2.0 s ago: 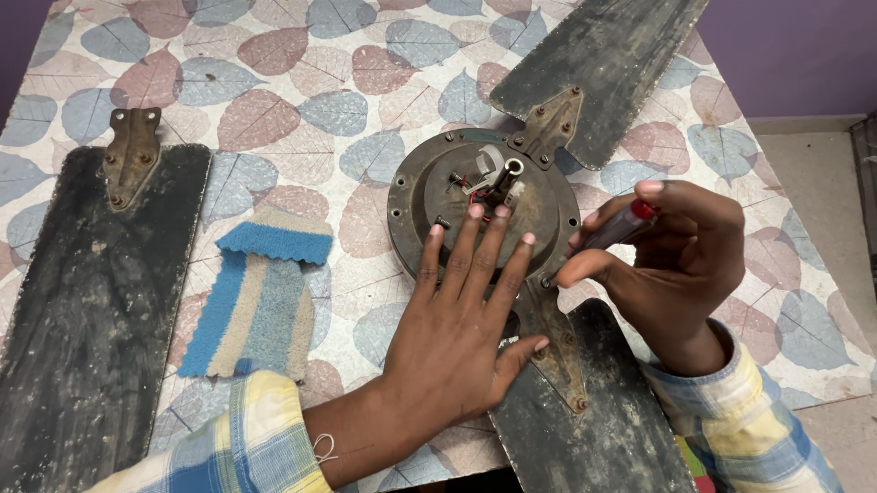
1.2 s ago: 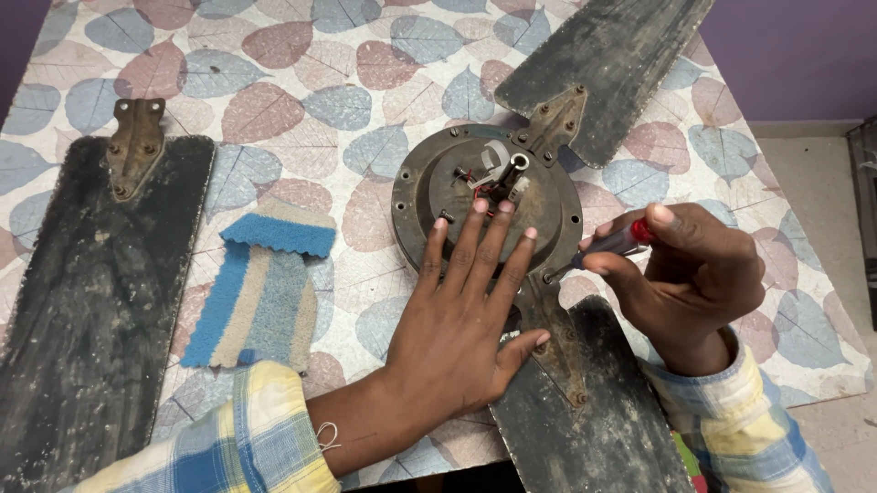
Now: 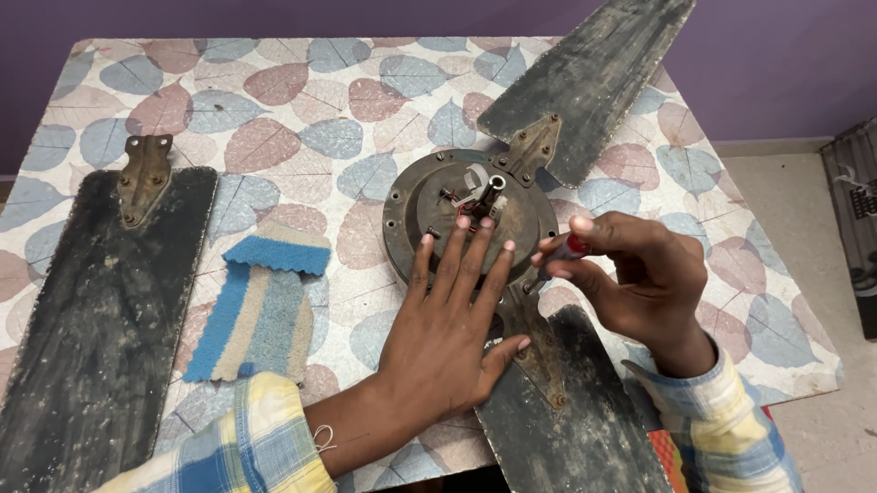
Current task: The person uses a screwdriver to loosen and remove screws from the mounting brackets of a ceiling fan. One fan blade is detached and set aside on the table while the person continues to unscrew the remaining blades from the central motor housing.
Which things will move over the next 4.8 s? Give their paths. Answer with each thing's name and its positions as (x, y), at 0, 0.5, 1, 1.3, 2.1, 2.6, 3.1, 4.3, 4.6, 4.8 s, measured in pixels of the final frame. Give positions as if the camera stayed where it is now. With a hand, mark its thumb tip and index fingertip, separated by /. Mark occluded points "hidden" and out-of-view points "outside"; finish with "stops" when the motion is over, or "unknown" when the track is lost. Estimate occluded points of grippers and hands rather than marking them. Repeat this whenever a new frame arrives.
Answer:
screwdriver with clear handle and red cap: (559, 260) (578, 250) (575, 254) (586, 259) (577, 256) (572, 253) (574, 248) (592, 248) stops
left hand: (528, 340)/(504, 240) (528, 341)/(504, 245) (525, 340)/(498, 246) (506, 329)/(498, 247) (512, 400)/(508, 262) (498, 381)/(505, 276) (495, 368)/(505, 284) (509, 391)/(501, 283) stops
right hand: (559, 268)/(575, 218) (569, 273)/(605, 216) (559, 258)/(600, 195) (580, 262)/(620, 218) (572, 275)/(610, 246) (565, 270)/(605, 247) (574, 255)/(604, 230) (605, 248)/(638, 220) (598, 244)/(628, 218) (596, 243)/(626, 217)

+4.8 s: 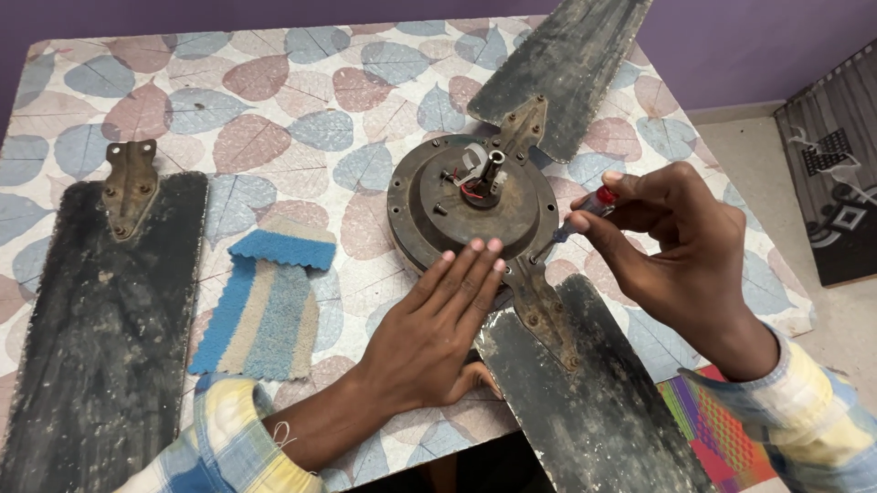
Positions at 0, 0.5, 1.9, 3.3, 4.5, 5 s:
screwdriver with clear handle and red cap: (578, 220) (579, 221) (568, 228) (589, 239) (594, 234) (593, 244)
right hand: (584, 220)/(613, 193) (594, 222)/(615, 198) (574, 232)/(594, 203) (597, 245)/(630, 213) (600, 234)/(644, 209) (602, 243)/(646, 220)

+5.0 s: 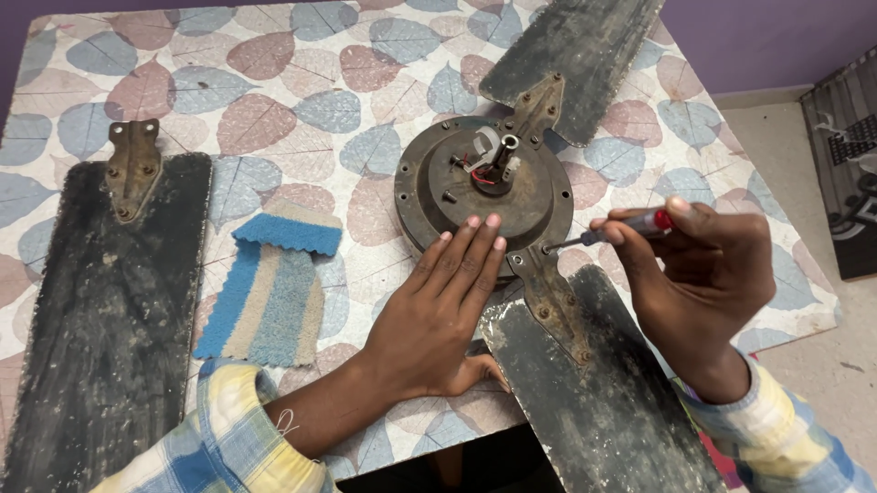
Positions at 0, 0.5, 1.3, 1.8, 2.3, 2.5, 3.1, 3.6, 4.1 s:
screwdriver with clear handle and red cap: (612, 231) (612, 204) (603, 210) (596, 224) (589, 228) (599, 225) (584, 241) (602, 224) (606, 222)
right hand: (622, 230)/(671, 206) (623, 194)/(663, 175) (614, 211)/(651, 178) (583, 231)/(631, 195) (586, 240)/(619, 199) (598, 239)/(631, 198) (574, 255)/(608, 223) (596, 234)/(629, 193) (600, 235)/(628, 190)

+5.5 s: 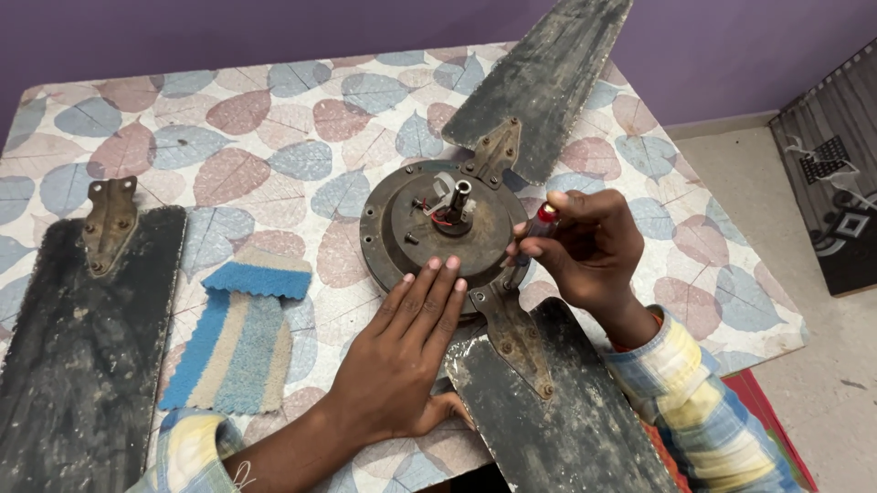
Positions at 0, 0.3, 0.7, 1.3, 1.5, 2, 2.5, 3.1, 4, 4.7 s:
screwdriver with clear handle and red cap: (530, 238) (529, 243) (513, 271) (532, 247) (533, 244) (533, 241) (533, 240) (540, 244) (543, 249) (534, 244)
right hand: (532, 245)/(551, 206) (534, 251)/(546, 211) (531, 269)/(518, 234) (529, 270)/(546, 203) (533, 264)/(549, 198) (535, 266)/(550, 194) (527, 257)/(547, 193) (530, 261)/(556, 195) (534, 271)/(557, 207) (520, 253)/(552, 191)

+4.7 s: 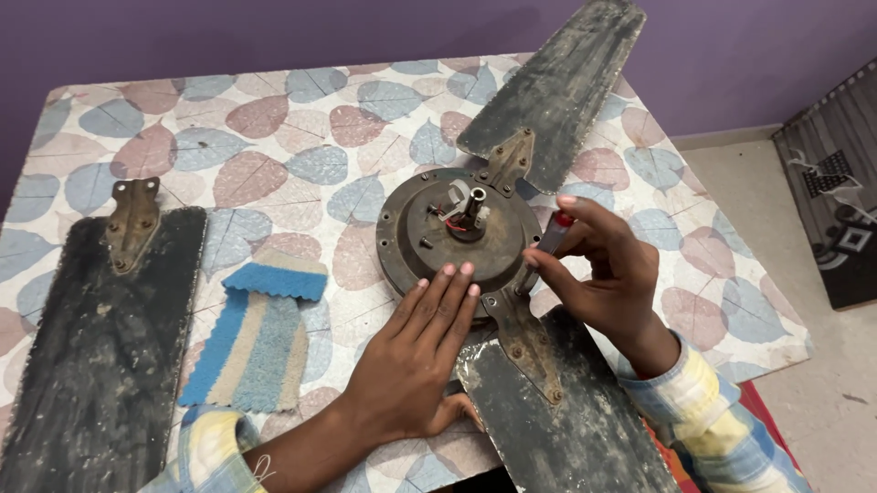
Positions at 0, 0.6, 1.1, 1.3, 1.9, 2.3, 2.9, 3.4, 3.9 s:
screwdriver with clear handle and red cap: (547, 246) (551, 253) (554, 255) (554, 256) (558, 263) (559, 252) (560, 255) (548, 266) (559, 268)
right hand: (532, 256)/(565, 195) (539, 266)/(567, 218) (562, 259)/(571, 222) (563, 265)/(573, 231) (552, 272)/(583, 245) (565, 251)/(585, 224) (573, 259)/(583, 228) (565, 267)/(554, 245) (580, 261)/(584, 239)

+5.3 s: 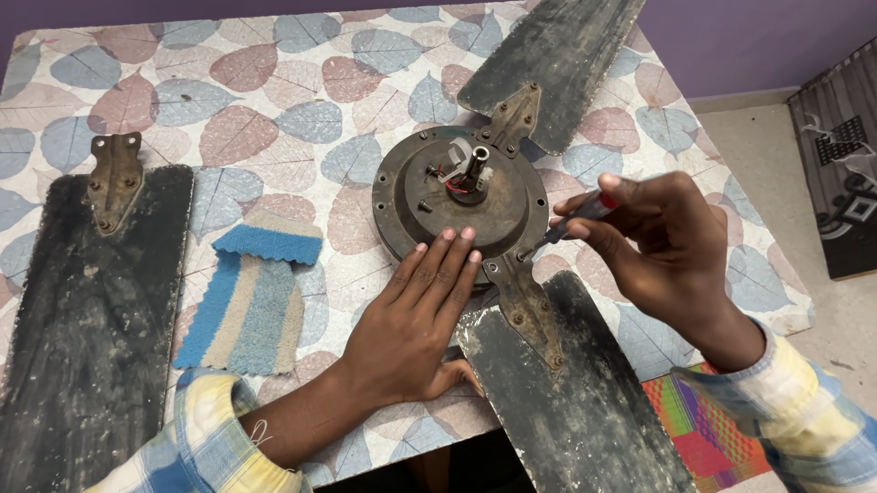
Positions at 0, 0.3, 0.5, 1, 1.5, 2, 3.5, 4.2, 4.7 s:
screwdriver with clear handle and red cap: (573, 220) (586, 226) (586, 234) (581, 215) (569, 210) (585, 200) (565, 186) stops
right hand: (580, 227)/(601, 189) (585, 226)/(625, 202) (587, 232)/(630, 208) (589, 203)/(632, 189) (579, 198)/(608, 164) (597, 181)/(639, 152) (568, 168)/(596, 134) (578, 174)/(610, 144) (572, 179)/(602, 146)

